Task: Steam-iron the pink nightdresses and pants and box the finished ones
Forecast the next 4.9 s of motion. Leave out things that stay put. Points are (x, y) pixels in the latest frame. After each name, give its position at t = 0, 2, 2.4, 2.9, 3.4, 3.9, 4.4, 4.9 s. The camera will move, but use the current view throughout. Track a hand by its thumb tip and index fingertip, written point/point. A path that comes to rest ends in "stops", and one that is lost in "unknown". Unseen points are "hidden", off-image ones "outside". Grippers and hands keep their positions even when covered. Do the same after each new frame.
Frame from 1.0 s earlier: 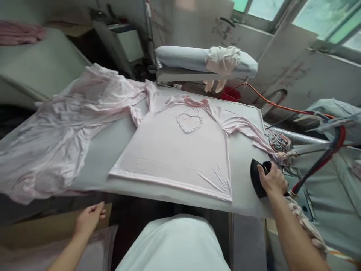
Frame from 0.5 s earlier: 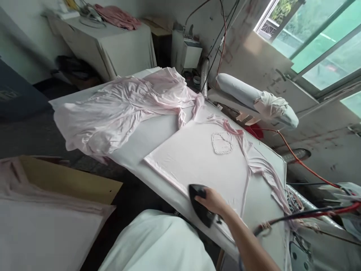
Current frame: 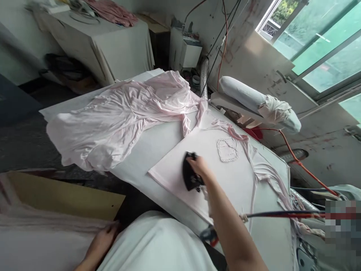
black steam iron: (191, 172) (287, 241) stops
pink long-sleeved nightdress with lace heart: (212, 167) (189, 174) (206, 181) (213, 187) (212, 187) (213, 182) (229, 195) (214, 190)
right hand: (188, 162)/(191, 168) (208, 141)/(203, 145) (235, 161)/(231, 156) (264, 208)/(263, 206) (219, 205)/(223, 198) (222, 172)/(219, 173) (227, 172)/(226, 172) (218, 204)/(231, 202)

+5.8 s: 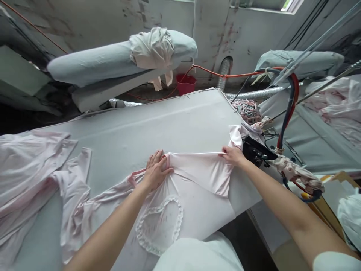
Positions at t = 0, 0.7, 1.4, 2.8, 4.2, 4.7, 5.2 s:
black steam iron: (256, 152) (256, 152) (257, 163) (160, 170) (190, 134) stops
pink long-sleeved nightdress with lace heart: (178, 197) (179, 204) (185, 203) (147, 216) (154, 221) (98, 248) (140, 220)
left hand: (171, 168)/(168, 158) (170, 160)/(168, 158) (166, 153)/(166, 156) (124, 173)/(119, 179) (143, 196)/(144, 193) (134, 206)/(132, 209) (107, 227)/(86, 222)
right hand: (220, 155)/(223, 155) (204, 196)/(201, 179) (255, 157)/(256, 158) (137, 175)/(146, 172) (146, 187)/(142, 193) unknown

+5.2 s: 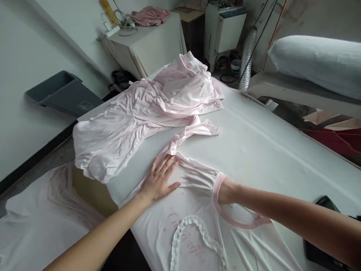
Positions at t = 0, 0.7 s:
black steam iron: (330, 235) (324, 230)
pink long-sleeved nightdress with lace heart: (195, 215) (205, 235)
left hand: (180, 182)/(178, 161) (190, 179)/(200, 173)
right hand: (213, 187)/(212, 185) (341, 210)/outside

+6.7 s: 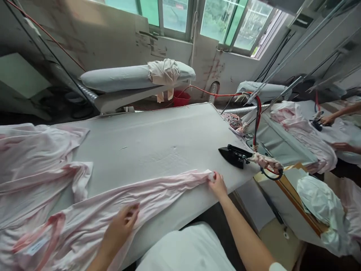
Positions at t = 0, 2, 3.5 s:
pink long-sleeved nightdress with lace heart: (99, 222) (136, 192) (139, 215)
left hand: (137, 213)/(137, 207) (147, 148)/(133, 164) (134, 193)/(129, 191)
right hand: (207, 181)/(210, 177) (186, 146)/(189, 150) (226, 158)/(227, 158)

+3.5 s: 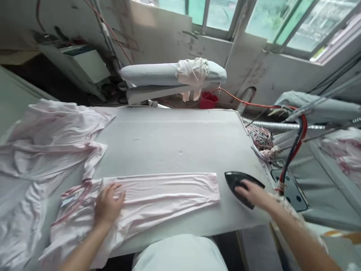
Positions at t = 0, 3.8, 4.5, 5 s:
black steam iron: (243, 188) (251, 180) stops
pink long-sleeved nightdress with lace heart: (124, 211) (164, 141) (163, 140) (158, 148)
left hand: (127, 187)/(124, 183) (115, 160)/(117, 161) (112, 160)/(114, 155) unknown
right hand: (235, 185)/(237, 185) (207, 177)/(204, 170) (213, 167)/(215, 165) (236, 174)/(232, 173)

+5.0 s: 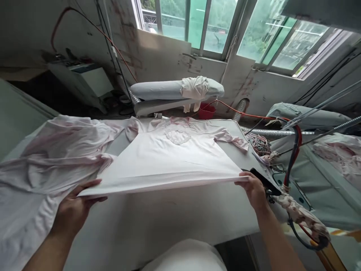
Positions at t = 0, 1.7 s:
black steam iron: (264, 184) (158, 203)
pink long-sleeved nightdress with lace heart: (172, 157) (164, 190)
right hand: (246, 176)/(241, 176) (152, 195)/(159, 192)

